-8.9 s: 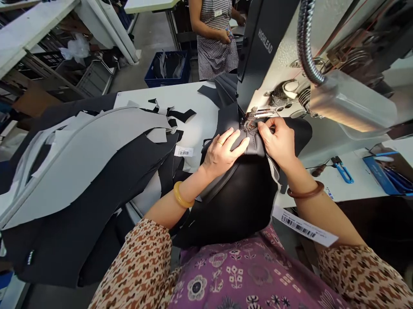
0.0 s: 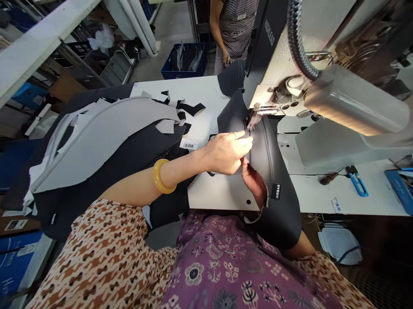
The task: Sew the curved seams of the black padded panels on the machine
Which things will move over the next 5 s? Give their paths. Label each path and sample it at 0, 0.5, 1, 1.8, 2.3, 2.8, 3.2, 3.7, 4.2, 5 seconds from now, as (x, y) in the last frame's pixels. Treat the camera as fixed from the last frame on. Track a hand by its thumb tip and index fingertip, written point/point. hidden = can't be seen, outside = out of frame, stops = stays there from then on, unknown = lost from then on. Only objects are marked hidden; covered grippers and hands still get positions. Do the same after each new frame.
black padded panel with grey backing: (268, 167) (277, 167) (280, 163) (281, 166) (269, 149) stops
black padded panel with grey backing: (106, 150) (106, 150) (106, 150) (106, 150) (106, 150) (106, 153) (160, 178) (203, 203) (208, 202) (221, 197)
left hand: (241, 156)/(244, 152) (232, 136)/(240, 142) (234, 121)/(237, 129) (233, 124)/(234, 132) (227, 135)/(241, 128) (114, 149)/(117, 140) (149, 196)/(165, 180) (178, 198)/(196, 179) (190, 178)/(192, 173) (207, 137)/(194, 152)

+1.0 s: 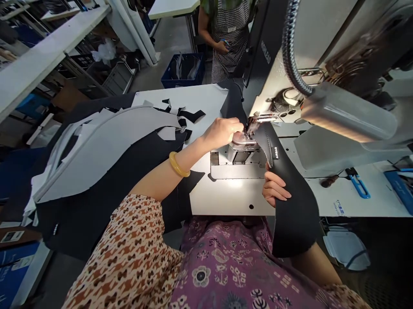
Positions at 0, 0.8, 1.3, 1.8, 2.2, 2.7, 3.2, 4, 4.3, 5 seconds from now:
black padded panel with grey backing: (281, 167) (282, 170) (269, 154) stops
black padded panel with grey backing: (106, 156) (106, 156) (106, 156) (109, 161) (162, 186) (206, 210) (211, 208) (224, 203) (236, 201) (232, 199)
left hand: (235, 128)/(237, 135) (234, 131)/(235, 138) (228, 141)/(241, 134) (117, 157)/(120, 148) (153, 203)/(168, 187) (182, 205)/(199, 185) (194, 185)/(196, 180) (209, 144)/(196, 159) (216, 145)/(208, 159) (238, 174)/(233, 150)

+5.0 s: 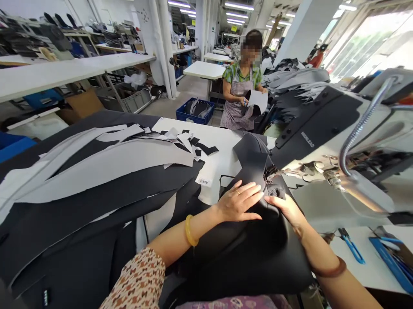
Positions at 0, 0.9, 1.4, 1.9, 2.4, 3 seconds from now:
black padded panel with grey backing: (252, 240) (266, 225) (268, 222) (269, 221) (267, 221) (266, 224)
left hand: (261, 214)/(259, 190) (261, 189)/(271, 185) (260, 188)/(271, 185) (259, 187)/(271, 184) (258, 187)/(270, 185) (258, 188)/(267, 184)
right hand: (264, 196)/(262, 192) (278, 179)/(284, 185) (278, 177)/(277, 179) (278, 174)/(273, 170) (277, 174)/(272, 176) (277, 172)/(274, 170)

